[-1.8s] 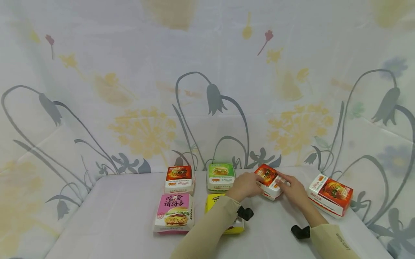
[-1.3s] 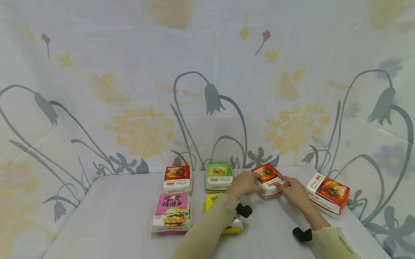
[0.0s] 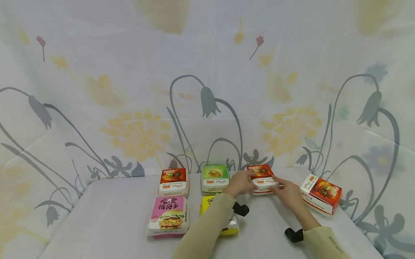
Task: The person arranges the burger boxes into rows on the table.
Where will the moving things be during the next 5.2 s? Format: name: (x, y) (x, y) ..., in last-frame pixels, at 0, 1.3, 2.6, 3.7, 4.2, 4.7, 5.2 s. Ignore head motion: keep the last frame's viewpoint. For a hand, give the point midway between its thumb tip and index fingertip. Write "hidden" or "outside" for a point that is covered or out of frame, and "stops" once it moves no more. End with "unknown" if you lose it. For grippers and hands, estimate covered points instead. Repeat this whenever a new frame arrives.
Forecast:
red and white burger box: (321, 194) (321, 194) (316, 196) (297, 204) (292, 206) (284, 210) (280, 210)
right hand: (272, 181) (281, 175) (324, 182) (301, 190) (295, 193) (287, 196) (283, 196)

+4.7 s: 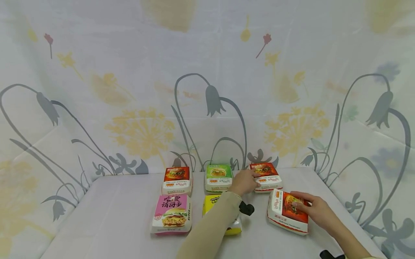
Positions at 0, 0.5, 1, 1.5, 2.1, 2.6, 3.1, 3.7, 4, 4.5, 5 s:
red and white burger box: (289, 211) (285, 211) (282, 212) stops
left hand: (262, 180) (263, 176) (274, 196) (271, 207) (269, 207) (267, 203) (275, 207) (280, 208) (280, 209) stops
right hand: (291, 197) (287, 197) (284, 198) (284, 202) (288, 203) (290, 202) (290, 205) (290, 206) (291, 203) (283, 195) (285, 199)

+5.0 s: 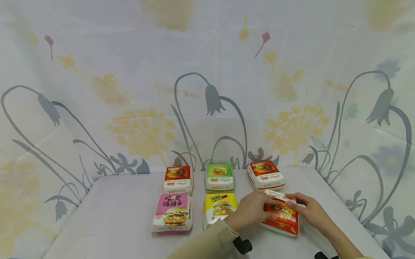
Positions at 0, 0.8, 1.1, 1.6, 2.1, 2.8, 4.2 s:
left hand: (279, 209) (278, 207) (280, 208) (282, 211) (282, 212) (279, 214) (266, 209)

